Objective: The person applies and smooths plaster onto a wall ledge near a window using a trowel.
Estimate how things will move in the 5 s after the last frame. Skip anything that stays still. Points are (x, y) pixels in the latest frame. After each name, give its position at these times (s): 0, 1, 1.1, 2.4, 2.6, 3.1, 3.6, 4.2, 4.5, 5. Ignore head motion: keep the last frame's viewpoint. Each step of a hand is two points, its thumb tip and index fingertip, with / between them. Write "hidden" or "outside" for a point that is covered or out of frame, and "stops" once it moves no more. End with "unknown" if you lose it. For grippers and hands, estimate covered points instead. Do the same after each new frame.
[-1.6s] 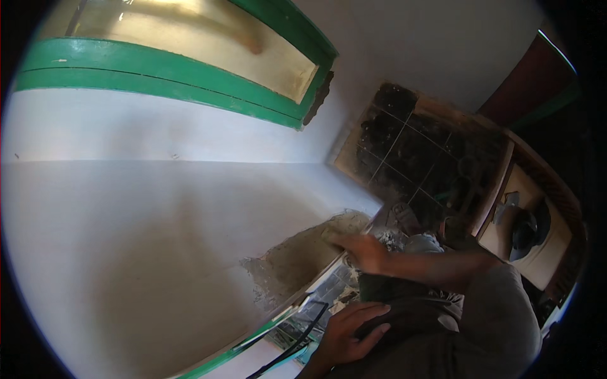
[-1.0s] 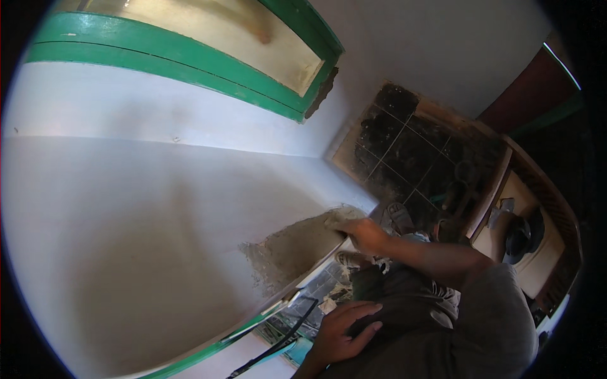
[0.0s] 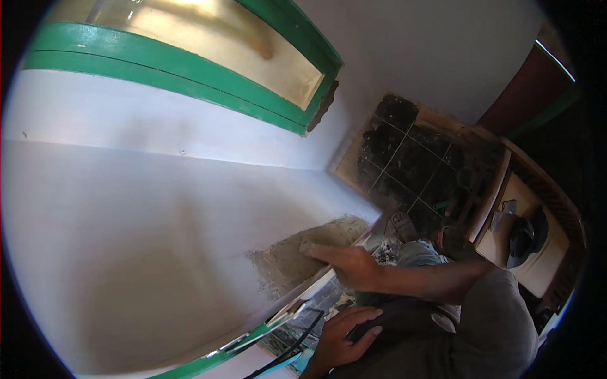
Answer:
small cement-covered smoothing pad: (309, 247) (333, 238) (293, 254) (327, 238) (302, 249) (329, 252) (296, 252) (316, 241) (321, 242) (281, 256)
left hand: (380, 329)/(380, 311) (383, 325)/(383, 308) (382, 325)/(382, 308) (360, 329)/(360, 312) (349, 339)/(350, 323) (329, 355)/(329, 344) (322, 348)/(321, 338) (325, 326)/(324, 321) (331, 334)/(322, 333) (340, 329)/(333, 327)
right hand: (340, 254)/(321, 241) (335, 258)/(316, 243) (327, 265)/(305, 252) (335, 253)/(316, 235) (329, 265)/(308, 250) (340, 256)/(322, 242) (326, 264)/(309, 256) (335, 256)/(314, 243) (328, 258)/(311, 239) (316, 265)/(296, 248)

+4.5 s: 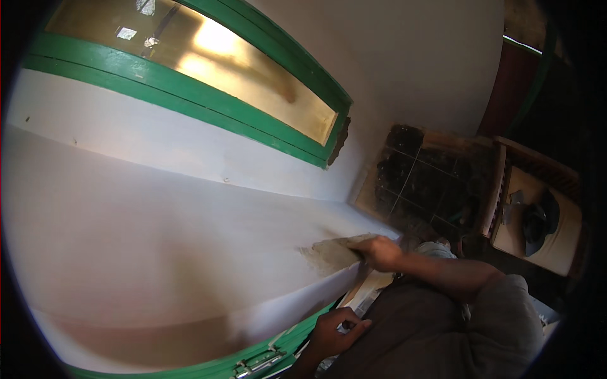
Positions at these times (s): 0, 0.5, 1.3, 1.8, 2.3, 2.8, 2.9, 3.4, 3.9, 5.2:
small cement-covered smoothing pad: (352, 245) (319, 258) (328, 247) (335, 243) (336, 245) (340, 256) (342, 258) (327, 254) (336, 258) (337, 243)
left hand: (369, 322)/(360, 322) (377, 312)/(370, 312) (385, 310)/(380, 303) (383, 313)/(378, 306) (387, 311)/(382, 304) (390, 310)/(385, 303) (389, 310)/(384, 302) (391, 309)/(387, 301) (397, 305)/(392, 296) (423, 323)/(415, 307)
right hand: (359, 259)/(343, 245) (350, 263)/(331, 249) (348, 261)/(327, 251) (345, 251)/(337, 241) (346, 249)/(331, 237) (355, 268)/(336, 258) (355, 270)/(336, 261) (350, 270)/(330, 257) (346, 268)/(328, 255) (344, 243)/(335, 238)

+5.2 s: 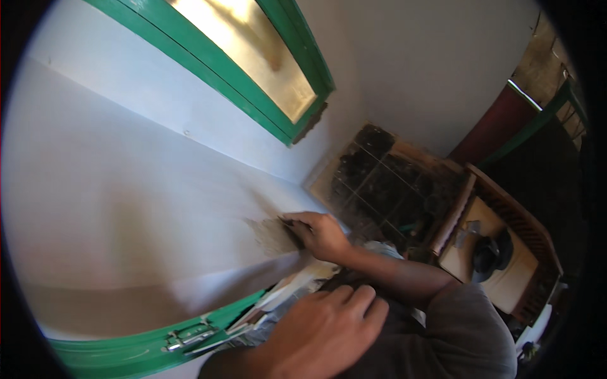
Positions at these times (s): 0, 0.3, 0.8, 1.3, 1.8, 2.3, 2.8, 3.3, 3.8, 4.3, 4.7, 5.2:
small cement-covered smoothing pad: (289, 223) (291, 228) (318, 212) (341, 199) (339, 205) (317, 229) (319, 235) (325, 229) (323, 230) (315, 235) stops
left hand: (374, 326)/(368, 307) outside/(383, 375) (355, 341)/(362, 322) (329, 300)/(327, 286) (336, 303)/(334, 288) (344, 288)/(341, 277) (352, 280)/(349, 271) (358, 273)/(355, 262) (353, 276)/(351, 265) (351, 276)/(348, 264) (350, 270)/(349, 260) (353, 269)/(349, 258)
right hand: (297, 225)/(288, 217) (299, 230)/(291, 221) (366, 221)/(366, 224) (343, 204)/(345, 184) (345, 207)/(342, 200) (329, 244)/(321, 231) (330, 241)/(318, 233) (332, 242)/(322, 234) (333, 238)/(322, 230) (327, 238)/(314, 229) stops

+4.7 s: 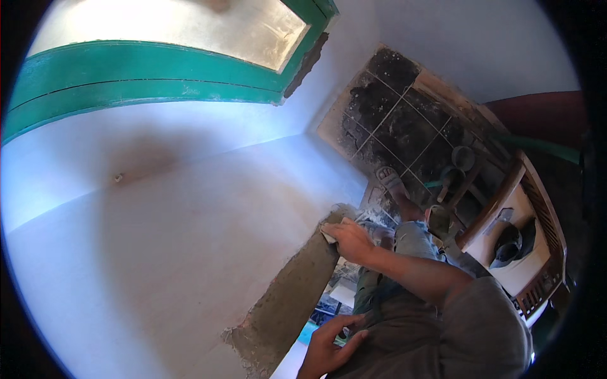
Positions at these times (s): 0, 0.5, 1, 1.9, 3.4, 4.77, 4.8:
small cement-covered smoothing pad: (328, 233) (327, 233) (320, 243) (326, 242) (332, 226) (318, 254) (317, 254)
left hand: (361, 331)/(362, 316) (364, 330)/(362, 313) (369, 330)/(365, 311) (371, 328)/(369, 311) stops
right hand: (339, 241)/(322, 231) (336, 241)/(320, 231) (335, 245)/(317, 234) (337, 242)/(322, 231) (342, 233)/(330, 223) (326, 267)/(308, 251) (326, 268)/(307, 252)

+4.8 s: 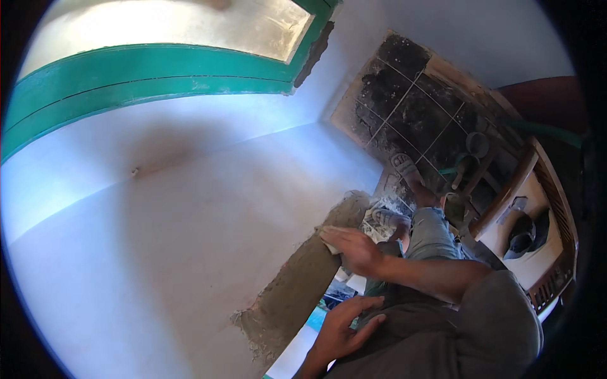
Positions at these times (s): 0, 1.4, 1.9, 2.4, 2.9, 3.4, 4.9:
small cement-covered smoothing pad: (328, 240) (283, 281) (326, 259) (285, 288) (317, 264) (300, 259) (352, 215)
left hand: (382, 318)/(380, 300) (367, 353)/(371, 335) (353, 358)/(358, 345) (340, 354)/(343, 342) (332, 350)/(333, 338) (356, 313)/(357, 301) (384, 249)/(389, 247)
right hand: (337, 254)/(319, 238) (330, 289)/(310, 281) (332, 285)/(313, 268) (326, 293)/(308, 284) (330, 274)/(312, 262) (335, 273)/(316, 261) (367, 220)/(354, 208)

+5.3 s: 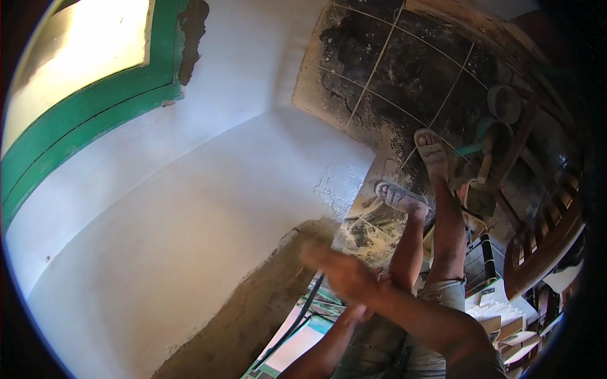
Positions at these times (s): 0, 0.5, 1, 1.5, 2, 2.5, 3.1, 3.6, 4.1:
small cement-covered smoothing pad: (312, 253) (270, 286) (306, 237) (290, 270) (279, 281) (322, 247) (327, 264) (346, 235) (364, 247)
left hand: (373, 280)/(380, 272) (377, 277)/(383, 268) (384, 278)/(388, 266) (385, 274)/(387, 264) (383, 275)/(384, 266) (382, 280)/(387, 268) (392, 279)/(397, 271) (381, 286)/(385, 280) (347, 269)/(356, 257)
right hand: (333, 262)/(310, 246) (316, 281)/(284, 270) (322, 269)/(299, 252) (312, 276)/(286, 263) (319, 279)/(292, 265) (334, 277)/(313, 257) (339, 284)/(326, 266) (352, 246)/(348, 236) (376, 256)/(369, 253)

